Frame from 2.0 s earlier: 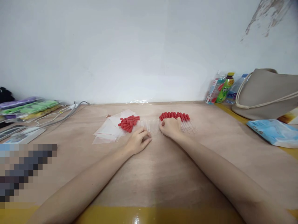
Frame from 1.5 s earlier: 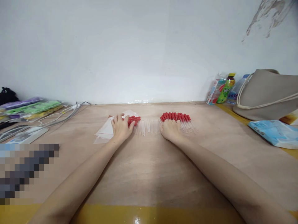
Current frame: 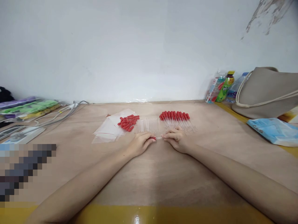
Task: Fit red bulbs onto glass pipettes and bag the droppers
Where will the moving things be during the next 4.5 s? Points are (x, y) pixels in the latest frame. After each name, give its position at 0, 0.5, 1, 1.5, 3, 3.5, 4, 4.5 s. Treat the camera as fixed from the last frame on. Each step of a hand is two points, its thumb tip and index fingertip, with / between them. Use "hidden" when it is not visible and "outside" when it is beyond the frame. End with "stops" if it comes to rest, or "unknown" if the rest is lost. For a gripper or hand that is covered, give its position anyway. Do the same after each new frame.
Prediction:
red rubber bulb: (153, 138) (152, 139) (152, 141) (160, 124) (158, 117) stops
glass pipette: (161, 138) (161, 139) (162, 140) (166, 131) hidden hidden hidden hidden
glass pipette: hidden hidden hidden hidden hidden (158, 121) (166, 120) (163, 134)
left hand: (155, 140)/(156, 140) (156, 141)/(156, 141) (156, 143)/(156, 141) (152, 137)/(153, 128) (147, 132)/(146, 131) (138, 117)/(137, 117) (137, 114)/(136, 115) (150, 137)/(154, 134)
right hand: (165, 138)/(161, 138) (165, 139)/(162, 140) (161, 139)/(162, 142) (166, 129)/(167, 134) (159, 123)/(161, 124) (158, 119)/(160, 124) (166, 121)/(166, 124) (169, 136)/(164, 135)

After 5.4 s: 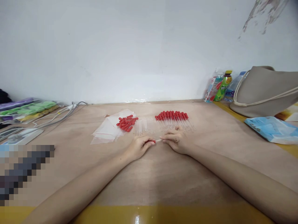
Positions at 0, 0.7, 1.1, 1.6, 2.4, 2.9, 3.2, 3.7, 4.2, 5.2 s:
red rubber bulb: (152, 141) (151, 142) (151, 142) (162, 118) hidden hidden hidden hidden hidden hidden
glass pipette: (162, 140) (160, 142) (160, 142) (167, 124) hidden hidden hidden hidden hidden hidden
red rubber bulb: hidden hidden hidden hidden hidden hidden hidden (123, 120) (150, 141) (151, 139)
glass pipette: hidden hidden hidden hidden (155, 125) (159, 127) (164, 132) (162, 131) (164, 132) (161, 138)
left hand: (154, 142)/(156, 143) (155, 144)/(154, 144) (155, 143)/(155, 143) (149, 140)/(149, 137) (150, 141)/(149, 139) (147, 137)/(143, 141) (130, 122)/(128, 121) (127, 119)/(126, 119) (152, 145)/(153, 139) (153, 140)/(154, 140)
right hand: (164, 139)/(160, 140) (160, 141)/(161, 144) (158, 140)/(161, 146) (164, 123)/(167, 128) (157, 123)/(160, 126) (159, 126)/(161, 128) (168, 135)/(168, 137) (167, 134)/(164, 133) (169, 135)/(167, 134) (164, 139)/(160, 139)

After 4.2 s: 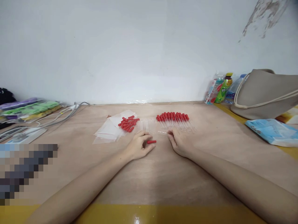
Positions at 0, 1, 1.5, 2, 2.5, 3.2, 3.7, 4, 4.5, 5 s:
red rubber bulb: (151, 142) (152, 140) (151, 140) (151, 143) (154, 140) (160, 116) hidden hidden hidden hidden
glass pipette: (165, 133) (162, 139) (162, 140) (161, 142) (164, 140) (165, 124) hidden hidden hidden hidden
glass pipette: hidden hidden hidden hidden hidden hidden hidden (155, 126) (155, 123) (168, 132)
left hand: (153, 145)/(154, 139) (154, 141)/(155, 141) (154, 141)/(155, 142) (155, 144)/(156, 144) (155, 142)/(154, 133) (154, 143)/(154, 142) (153, 143)/(154, 143) (153, 143)/(154, 143) (130, 120)/(129, 121) (125, 117)/(124, 117)
right hand: (170, 135)/(167, 135) (165, 140)/(161, 139) (165, 141)/(163, 142) (163, 142)/(164, 146) (163, 140)/(164, 143) (162, 120)/(165, 122) (155, 122)/(157, 123) (155, 124)/(158, 125) (157, 123)/(158, 126) (169, 136)/(169, 135)

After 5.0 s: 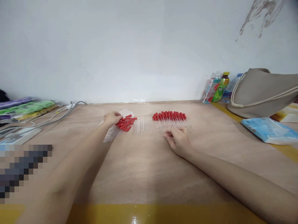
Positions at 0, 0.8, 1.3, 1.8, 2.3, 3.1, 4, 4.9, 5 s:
red rubber bulb: (121, 119) (149, 136) (148, 136) (149, 137) (149, 142) (149, 145) (161, 115) hidden hidden
glass pipette: (165, 131) (160, 137) (159, 136) (158, 139) (159, 141) (159, 144) (166, 122) hidden hidden
left hand: (122, 116)/(121, 117) (150, 139)/(148, 136) (150, 138)/(152, 136) (151, 139)/(153, 139) (152, 144)/(154, 144) (153, 147)/(154, 145) (152, 148)/(157, 142) stops
right hand: (166, 136)/(166, 134) (164, 138)/(162, 139) (164, 139)/(163, 139) (162, 141)/(161, 143) (163, 141)/(160, 143) (159, 143)/(163, 148) (162, 118)/(165, 124) (152, 123)/(154, 125) (152, 124)/(154, 125)

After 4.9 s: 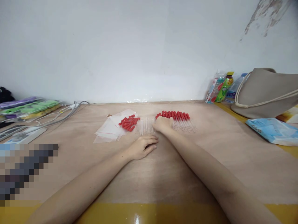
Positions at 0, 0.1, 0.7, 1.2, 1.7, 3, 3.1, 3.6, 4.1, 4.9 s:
red rubber bulb: hidden hidden (130, 127) (152, 138) (153, 137) (153, 144) (154, 144) (153, 142) (166, 115) hidden
glass pipette: (155, 126) (155, 126) (165, 128) (165, 134) (163, 136) (164, 144) (164, 143) (163, 142) (170, 123) hidden
left hand: (156, 147)/(162, 142) (156, 147)/(162, 143) (134, 128)/(131, 129) (151, 139)/(151, 139) (156, 139)/(157, 139) (158, 146)/(158, 145) (158, 146)/(158, 144) (157, 144)/(157, 142) stops
right hand: (156, 123)/(157, 124) (155, 123)/(157, 125) (168, 130)/(168, 133) (172, 137)/(169, 137) (169, 139)/(164, 136) (166, 143)/(164, 145) (166, 143)/(165, 146) (163, 143)/(165, 146) (170, 120)/(172, 125) (158, 120)/(161, 122)

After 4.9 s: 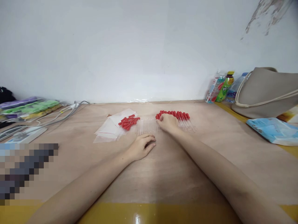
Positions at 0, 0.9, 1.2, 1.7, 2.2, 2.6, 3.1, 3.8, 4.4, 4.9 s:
red rubber bulb: hidden hidden (124, 123) (123, 122) (149, 134) (153, 138) (152, 136) (153, 141) stops
glass pipette: hidden (154, 125) (156, 123) (168, 131) (168, 135) (163, 139) (163, 139) (163, 141) (163, 143) (163, 145)
left hand: (155, 145)/(158, 142) (131, 124)/(129, 123) (127, 122)/(124, 121) (125, 123)/(125, 122) (146, 136)/(149, 132) (155, 140)/(155, 138) (155, 138)/(155, 137) (156, 143)/(157, 143) (157, 145)/(158, 145) (155, 143)/(157, 141)
right hand: (158, 120)/(161, 121) (155, 123)/(156, 125) (156, 120)/(158, 122) (173, 137)/(171, 135) (173, 138)/(170, 138) (169, 140)/(166, 140) (167, 141)/(165, 142) (168, 141)/(164, 143) (164, 143)/(166, 147) (163, 145)/(165, 148)

